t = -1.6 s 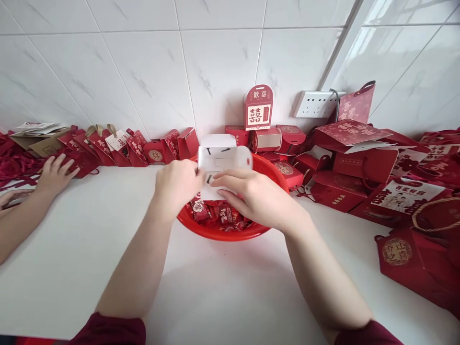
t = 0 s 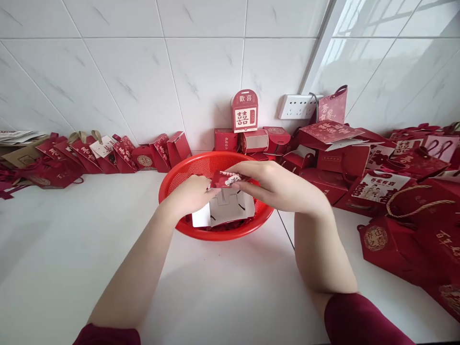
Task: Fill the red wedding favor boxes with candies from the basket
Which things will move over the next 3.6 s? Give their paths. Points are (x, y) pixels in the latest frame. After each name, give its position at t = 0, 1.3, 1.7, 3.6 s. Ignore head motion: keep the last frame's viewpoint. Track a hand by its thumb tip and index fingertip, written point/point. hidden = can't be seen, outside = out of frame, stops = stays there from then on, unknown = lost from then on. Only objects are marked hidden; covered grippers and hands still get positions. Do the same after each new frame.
red favor box with white interior and rounded flaps: (224, 206) (225, 205) (225, 204) (179, 174)
dark red candy packet with round emblem: (225, 179) hidden hidden (184, 185)
left hand: (217, 189)/(211, 198) (222, 191)/(212, 203) (221, 191)/(209, 203) (163, 153)/(145, 170)
right hand: (236, 184)/(227, 187) (231, 210)/(232, 217) (235, 208)/(238, 217) (247, 195)/(245, 197)

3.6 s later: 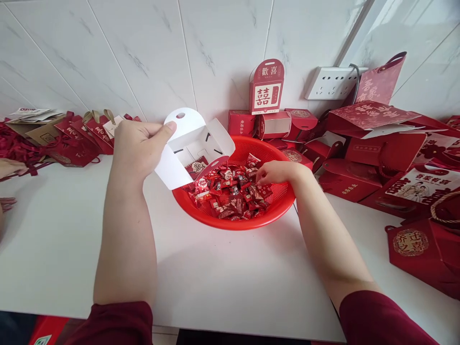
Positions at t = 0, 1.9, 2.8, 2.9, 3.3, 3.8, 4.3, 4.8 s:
red favor box with white interior and rounded flaps: (193, 153) (189, 153) (247, 174) stops
dark red candy packet with round emblem: (198, 167) (189, 164) (242, 186) hidden hidden hidden hidden hidden
red candy packet with white circle and white ends: hidden hidden (258, 144) (256, 147) (233, 129) (242, 138) (238, 152) (246, 154)
left hand: (173, 131)/(154, 149) (184, 136)/(172, 163) (222, 135)/(224, 151) (221, 128)/(228, 144) (233, 135)/(229, 129) (239, 143)/(239, 134) (238, 147)/(237, 153) (236, 156)/(236, 144)

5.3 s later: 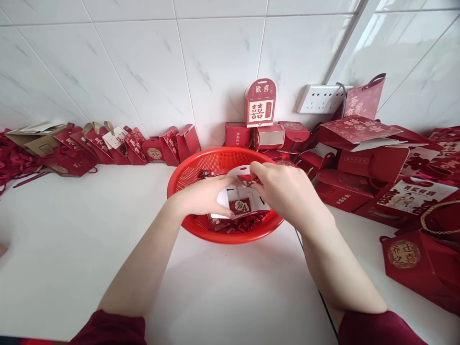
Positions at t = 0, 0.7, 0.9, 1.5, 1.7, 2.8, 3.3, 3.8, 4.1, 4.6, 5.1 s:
red favor box with white interior and rounded flaps: (241, 196) (241, 193) (241, 193) (239, 193) (229, 174) (223, 176) (222, 183) (221, 204) stops
red candy packet with white circle and white ends: (248, 179) (239, 198) (237, 197) (230, 188) (225, 182) hidden hidden hidden hidden hidden hidden
cream and orange candy packet: hidden hidden hidden hidden hidden hidden (252, 185) (238, 163) (230, 178) (229, 187) (231, 170)
left hand: (234, 215)/(243, 189) (236, 215)/(238, 188) (236, 213)/(237, 185) (239, 204)/(239, 189) (223, 178)/(225, 165) (215, 180)/(211, 169) (215, 178)/(215, 171) (242, 173)/(240, 170) (226, 171)/(229, 168) (232, 177)/(239, 160) (230, 164)/(235, 172)
right hand: (257, 182)/(258, 185) (240, 193)/(240, 198) (239, 194)/(234, 194) (235, 199)/(230, 201) (261, 183)/(250, 183) unknown

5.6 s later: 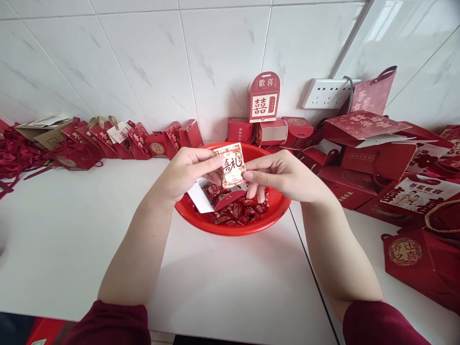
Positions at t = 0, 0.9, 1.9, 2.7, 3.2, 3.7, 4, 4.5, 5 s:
red favor box with white interior and rounded flaps: (218, 195) (222, 188) (236, 200) (237, 196) (239, 200) (240, 200) (240, 197) (232, 191) (226, 195)
cream and orange candy packet: (231, 165) (233, 160) (231, 197) hidden hidden hidden hidden hidden hidden
left hand: (229, 158)/(231, 171) (213, 181)/(205, 185) (223, 202)/(211, 210) (234, 190)/(231, 171) (237, 192)/(236, 179) unknown
right hand: (244, 178)/(234, 182) (242, 167)/(241, 162) (238, 172)/(232, 180) (247, 175)/(249, 180) (252, 186)/(250, 189) (265, 197)/(251, 197) (267, 187)/(253, 195) (253, 177)/(241, 178) (235, 191)/(225, 179)

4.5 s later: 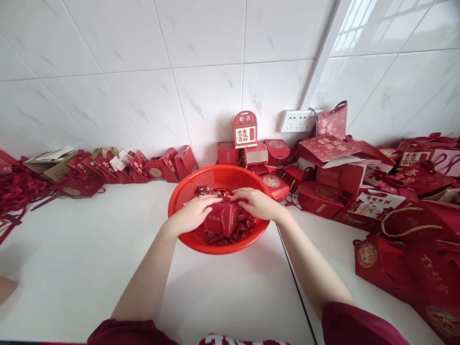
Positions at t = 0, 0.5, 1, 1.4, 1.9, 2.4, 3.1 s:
red favor box with white interior and rounded flaps: (223, 217) (218, 220) (218, 197) (221, 178) (215, 185) (137, 142) (149, 156)
left hand: (213, 207)/(224, 199) (215, 225)/(217, 202) (215, 210)/(216, 180) (228, 205)/(214, 173) (224, 200)/(216, 172) (139, 140)/(123, 131) (156, 149)/(145, 146)
right hand: (240, 202)/(230, 203) (225, 216)/(216, 206) (233, 215)/(229, 180) (227, 199)/(235, 167) (223, 207)/(221, 181) (282, 168)/(285, 154) (281, 166)/(281, 159)

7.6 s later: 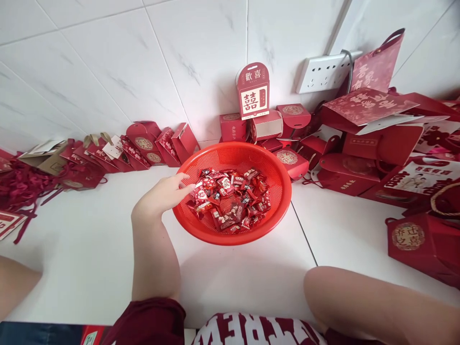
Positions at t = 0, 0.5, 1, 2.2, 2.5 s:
red favor box with gold round emblem: (291, 163) (291, 163) (291, 163) (306, 154) (313, 161)
left hand: (198, 185)/(194, 182) (195, 184)/(190, 179) (181, 182)/(184, 173) stops

